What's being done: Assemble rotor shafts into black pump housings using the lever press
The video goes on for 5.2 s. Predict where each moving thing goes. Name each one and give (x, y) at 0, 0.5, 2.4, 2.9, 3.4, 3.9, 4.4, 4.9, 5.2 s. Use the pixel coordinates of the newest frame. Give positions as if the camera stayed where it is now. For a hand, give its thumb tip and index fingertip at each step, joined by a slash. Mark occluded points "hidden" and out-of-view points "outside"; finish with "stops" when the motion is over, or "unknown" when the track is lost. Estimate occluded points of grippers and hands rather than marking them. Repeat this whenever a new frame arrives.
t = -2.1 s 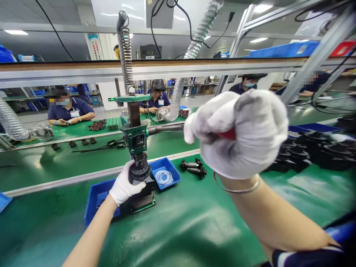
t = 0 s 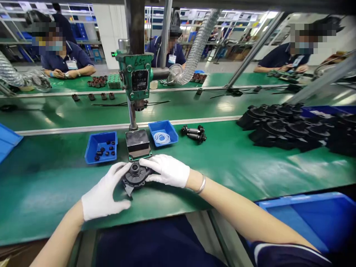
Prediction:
black pump housing with cover: (135, 177) (135, 177) (219, 158) (269, 128) (277, 130) (277, 130) (277, 130) hidden hidden
rotor shaft with black impeller: (193, 134) (193, 134) (193, 134) (193, 134) (193, 134) (187, 126) (182, 141) (148, 171) (143, 174)
right hand: (146, 181)/(139, 162) (144, 179)/(138, 163) (219, 164)/(231, 148) (257, 133)/(278, 128) (211, 129)/(209, 122) (188, 129)/(189, 127) (188, 135)/(173, 136) (160, 180)/(152, 157) (154, 183)/(147, 162)

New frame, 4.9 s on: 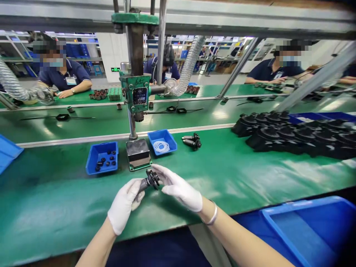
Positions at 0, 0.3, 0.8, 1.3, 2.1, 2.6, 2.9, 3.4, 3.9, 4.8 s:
rotor shaft with black impeller: (149, 181) (145, 183) (149, 187) (149, 190) (140, 176) (139, 176) (147, 160) (148, 161) (150, 156) (141, 172)
small black rubber cap: hidden hidden hidden hidden hidden hidden (126, 165) (133, 169) (141, 174) (126, 171)
left hand: (141, 179)/(147, 184) (138, 182)/(141, 187) (141, 184)/(145, 188) (140, 189)/(144, 190) (113, 171)/(109, 180) (106, 153)/(108, 152) (123, 164)/(123, 160) (160, 176)/(157, 172) (140, 172)/(141, 172) (127, 167)/(126, 169)
right hand: (162, 189)/(152, 166) (155, 192)/(148, 171) (158, 191)/(150, 170) (156, 195)/(151, 181) (149, 180)/(146, 172) (151, 178)/(148, 170) (155, 163)/(159, 156) (158, 171)/(160, 160) (159, 162)/(161, 153) (155, 176)/(153, 169)

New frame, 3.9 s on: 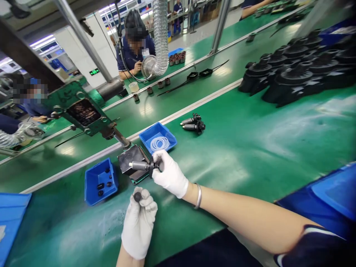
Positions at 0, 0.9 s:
rotor shaft with black impeller: (145, 166) (139, 190)
small black rubber cap: (137, 197) (122, 195)
left hand: (134, 196)/(138, 191) (121, 191)/(123, 191)
right hand: (156, 172)/(154, 161) (155, 193)/(147, 189)

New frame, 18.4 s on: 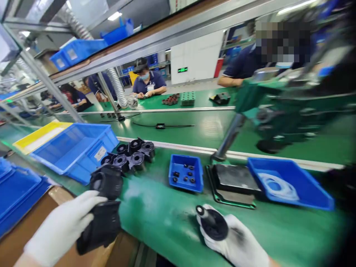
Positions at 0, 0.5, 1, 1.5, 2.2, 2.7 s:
rotor shaft with black impeller: (211, 222) (224, 210) (218, 225) (273, 237) outside outside
small black rubber cap: (200, 211) (210, 196) (202, 210) (254, 218) outside hidden
black pump housing: (100, 225) (135, 192) (155, 203) (187, 216) (244, 250) (257, 262)
black pump housing: (107, 182) (145, 174) stops
left hand: (83, 215)/(101, 201) (128, 182)/(135, 173) (157, 216)/(151, 199) (186, 218)/(190, 196) (256, 252)/(244, 242) (230, 228)/(233, 222)
right hand: (220, 221)/(206, 209) (240, 219)/(231, 207) (237, 234)/(226, 221) (304, 256)/(283, 232) outside outside

